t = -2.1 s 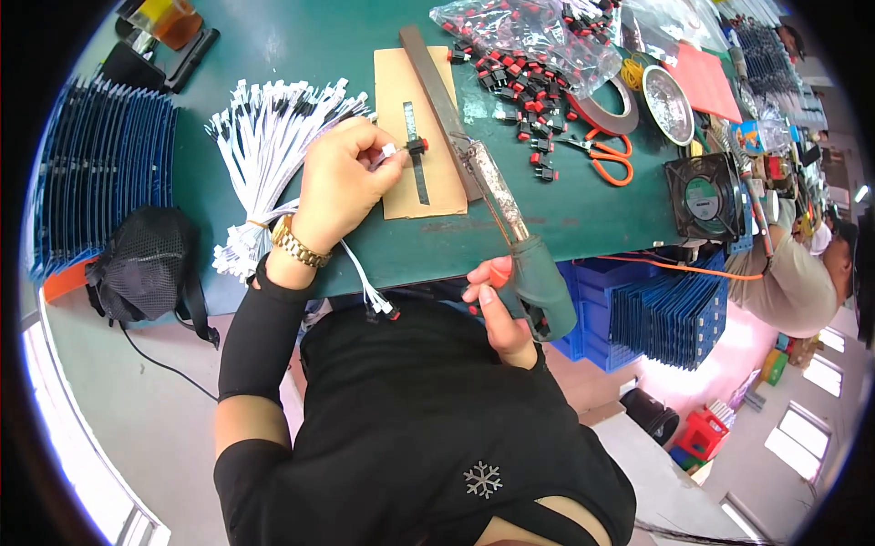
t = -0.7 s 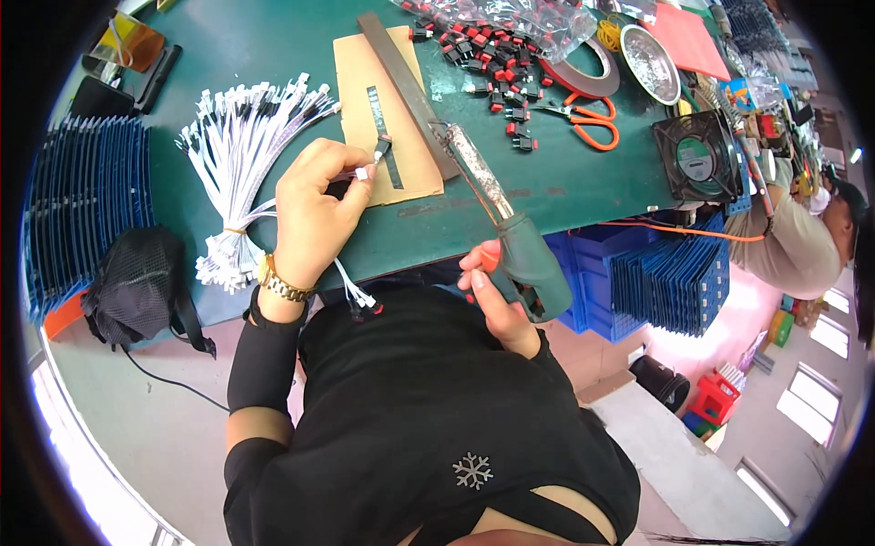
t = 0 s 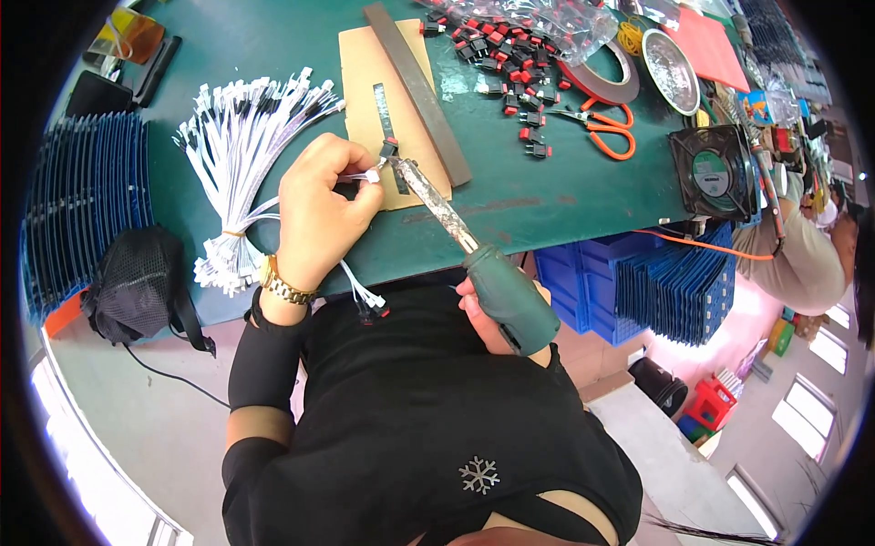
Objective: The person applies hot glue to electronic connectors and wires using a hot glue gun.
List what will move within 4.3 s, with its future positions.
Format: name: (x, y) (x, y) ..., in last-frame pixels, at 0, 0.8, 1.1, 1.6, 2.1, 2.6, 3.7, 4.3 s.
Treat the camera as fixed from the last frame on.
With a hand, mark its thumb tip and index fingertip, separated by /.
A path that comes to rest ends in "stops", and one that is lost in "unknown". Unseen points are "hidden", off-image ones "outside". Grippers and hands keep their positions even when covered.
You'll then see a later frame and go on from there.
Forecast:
green soldering gun: (487, 269) (475, 274) (505, 275) (520, 273) (534, 248) (450, 151) (469, 172) (480, 170)
red and black push-button switch: (390, 147) (387, 152) (387, 148) (385, 152) (387, 147) (386, 236) (407, 244) (405, 246)
white wire with connector: (353, 177) (354, 181) (355, 179) (354, 181) (376, 173) (323, 241) (365, 236) (375, 259)
left hand: (363, 176)/(362, 171) (366, 184)/(364, 174) (362, 181)/(359, 172) (366, 183)/(360, 175) (368, 171)/(369, 158) (360, 241)/(356, 227) (376, 238)/(370, 230) (384, 251)/(382, 247)
right hand: (466, 302)/(466, 278) (466, 288)/(464, 275) (476, 291)/(474, 272) (483, 298)/(486, 267) (481, 294)/(486, 253) (394, 243)/(416, 179) (407, 258)/(425, 203) (411, 254)/(436, 202)

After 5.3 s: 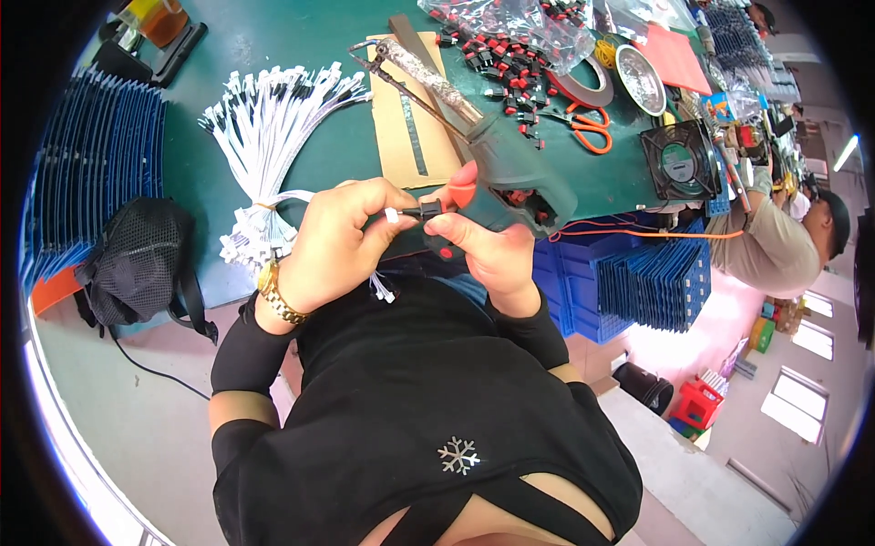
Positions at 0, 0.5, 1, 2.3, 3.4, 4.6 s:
green soldering gun: (498, 147) (491, 154) (495, 165) (602, 212) hidden (597, 203)
red and black push-button switch: (431, 209) (424, 215) (429, 214) (387, 280) stops
red and black push-button switch: hidden hidden hidden (487, 101) (412, 121) (410, 124)
white wire with connector: (390, 214) (376, 213) (410, 216) (351, 218) stops
left hand: (401, 216)/(401, 213) (395, 224)/(397, 216) (398, 222)/(409, 211) (467, 102)/(481, 95) (392, 128)/(407, 115) (310, 88)/(303, 90)
right hand: (430, 226)/(453, 176) (424, 233)/(449, 179) (424, 230)/(450, 185) (552, 224)/(570, 202) unknown

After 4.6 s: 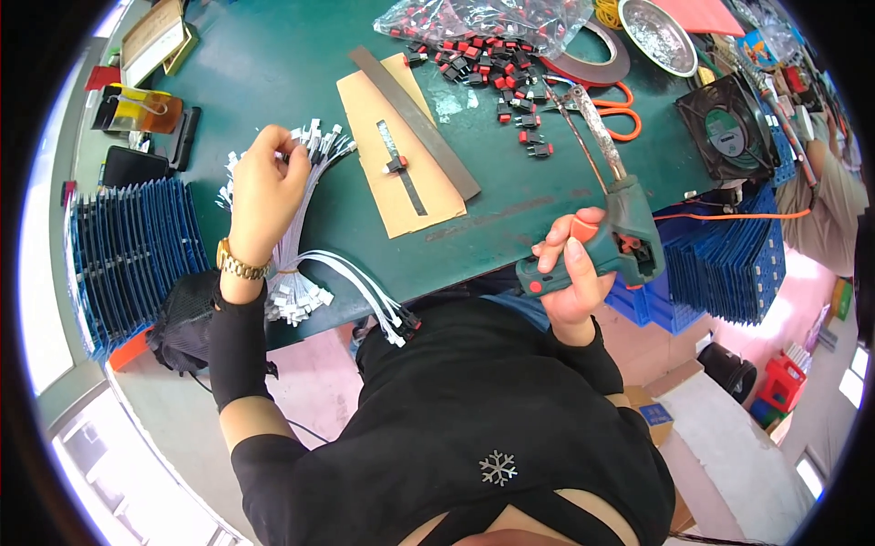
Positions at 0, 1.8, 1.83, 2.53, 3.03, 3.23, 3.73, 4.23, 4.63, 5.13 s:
green soldering gun: (626, 207) (502, 268) (502, 268) (531, 275) (543, 260) (542, 263) (553, 264) (545, 264) (566, 260) (568, 253)
white wire with connector: (284, 158) (373, 166) (372, 167) (377, 166) (378, 168) (372, 173) (381, 162) (396, 183) (312, 221) (309, 238)
left hand: (300, 151)/(294, 153) (374, 175)/(363, 172) (374, 175)/(363, 172) (377, 173)/(368, 168) (376, 176)/(369, 174) (377, 176)/(366, 172) (385, 176)/(380, 169) (386, 192)/(384, 182) (392, 219)/(397, 203) (400, 235)/(399, 223)
right hand: (570, 245)/(586, 209) (485, 292)/(483, 283) (486, 293)/(484, 283) (505, 290)/(502, 277) (500, 293)/(501, 262) (499, 294)/(499, 266) (512, 292)/(512, 260) (504, 290)/(505, 260) (517, 288)/(526, 255) (520, 287)/(530, 254)

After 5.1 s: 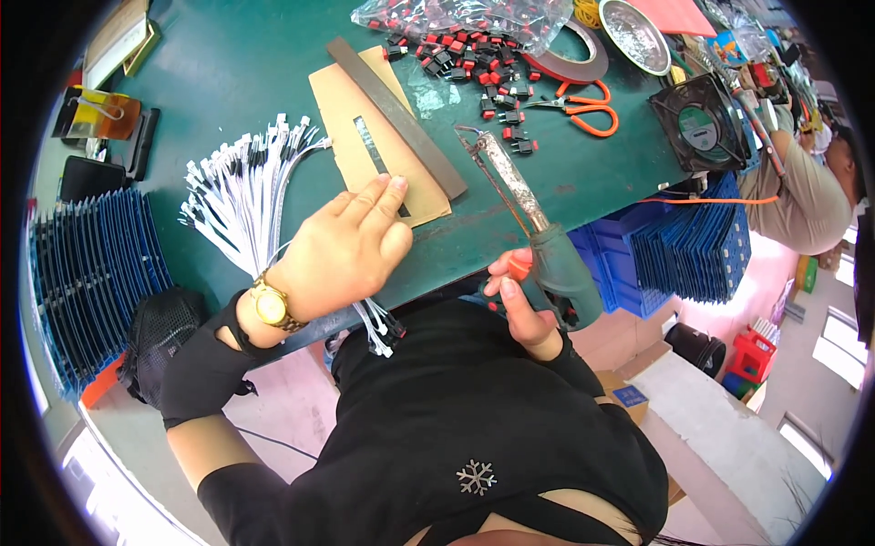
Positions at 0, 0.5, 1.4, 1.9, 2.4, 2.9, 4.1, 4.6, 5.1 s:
green soldering gun: (552, 248) (553, 256) (544, 262) (542, 257) (548, 257) (543, 257) (557, 260) (552, 262) (560, 265)
red and black push-button switch: (386, 178) (387, 179) (383, 173) (368, 149) (381, 165) (389, 160) (405, 202) (370, 146) (375, 144)
white wire with connector: (282, 248) (374, 209) (367, 173) (354, 155) (362, 183) hidden (392, 223) (355, 159) (320, 144)
left hand: (380, 239)/(379, 227) (370, 209)/(372, 201) (361, 179)/(359, 171) (345, 175)/(346, 167) (352, 191)/(359, 180) (367, 187)/(372, 178) (386, 220)/(386, 216) (353, 158)/(347, 157) (364, 186)/(366, 179)
right hand: (505, 285)/(514, 251) (503, 293)/(516, 262) (497, 299)/(509, 265) (495, 299)/(508, 270) (503, 295)/(516, 263) (497, 295)/(510, 263) (509, 297)/(524, 265) stops

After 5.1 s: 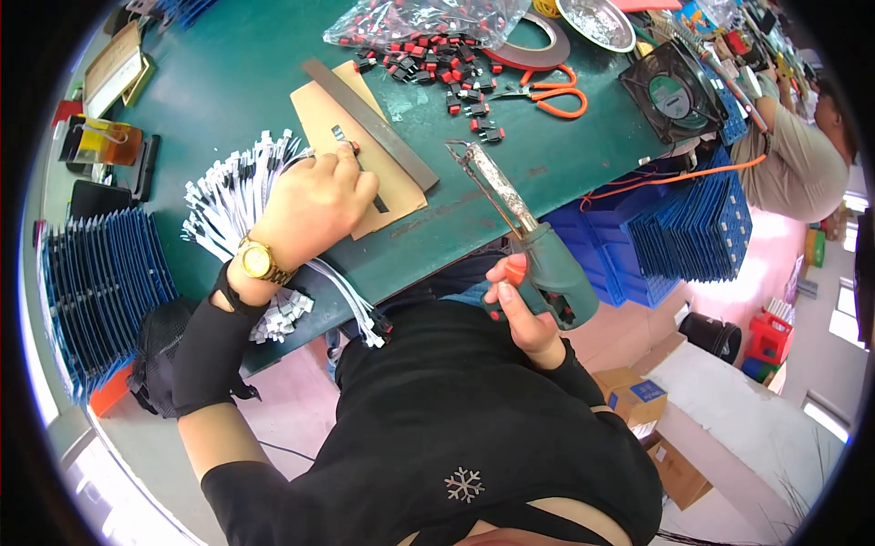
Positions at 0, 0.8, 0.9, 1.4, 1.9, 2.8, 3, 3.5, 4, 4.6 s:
green soldering gun: (544, 248) (499, 209) (494, 206) (458, 225) (446, 216) (488, 225) (488, 226) (488, 239) (491, 230) (489, 219)
red and black push-button switch: (353, 149) (351, 149) (352, 148) (354, 151) (354, 150) (358, 147) (358, 148) (355, 149) (352, 150) (329, 129)
white wire with connector: (304, 154) (316, 157) (317, 156) (327, 158) (330, 155) (333, 155) (333, 155) (325, 155) (333, 158) (306, 141)
left hand: (347, 190)/(348, 182) (327, 160)/(319, 159) (324, 160)/(317, 158) (332, 163)/(324, 159) (333, 159)/(324, 161) (332, 159)/(325, 155) (332, 161)/(324, 157) (331, 162)/(323, 160) (336, 164)/(327, 158) (322, 146)/(317, 153)
right hand: (501, 290)/(509, 258) (464, 264)/(465, 225) (462, 262)/(462, 223) (451, 276)/(448, 256) (444, 269)/(441, 249) (462, 271)/(460, 255) (467, 267)/(461, 239) (460, 267)/(458, 239) (459, 270)/(461, 237) (462, 266)/(461, 233)

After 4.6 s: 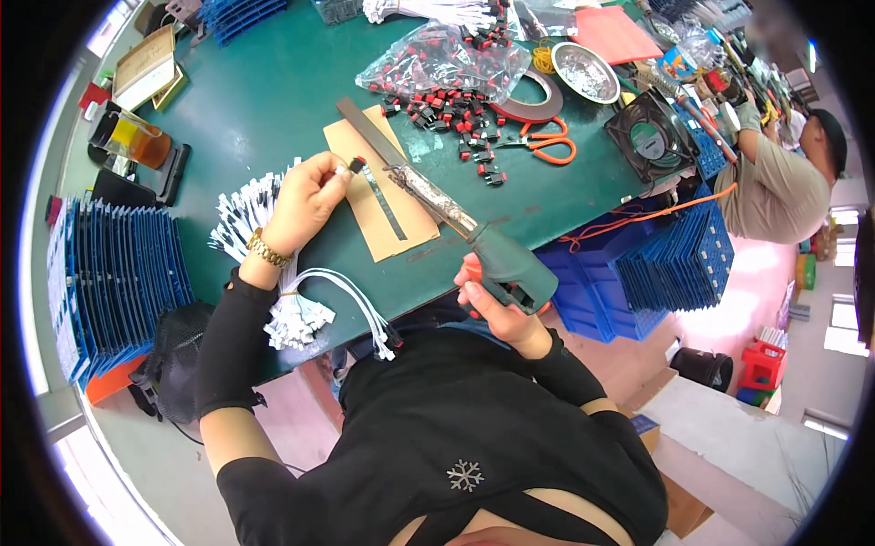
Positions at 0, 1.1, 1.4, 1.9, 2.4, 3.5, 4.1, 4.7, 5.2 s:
green soldering gun: (492, 248) (447, 169) (441, 170) (437, 180) (426, 194) (447, 183) (422, 203) (436, 190) (440, 192)
red and black push-button switch: (357, 164) (400, 237) (398, 239) (398, 249) (395, 258) (404, 250) (389, 266) (400, 257) (396, 259)
white wire with connector: (336, 172) (369, 241) (375, 238) (378, 248) (376, 257) (382, 251) (373, 276) (374, 252) (369, 258)
left hand: (350, 178)/(344, 184) (368, 254)/(371, 255) (378, 250)/(381, 249) (380, 259)/(379, 259) (384, 266)/(381, 268) (391, 267)/(378, 265) (382, 256)/(377, 269) (380, 267)/(378, 262) (379, 275)/(378, 268)
right hand: (467, 289)/(468, 260) (409, 247)/(423, 200) (408, 245)/(420, 199) (407, 256)/(416, 210) (401, 269)/(407, 221) (414, 255)/(427, 213) (397, 273)/(405, 231) (409, 261)/(415, 225) (406, 268)/(416, 226)

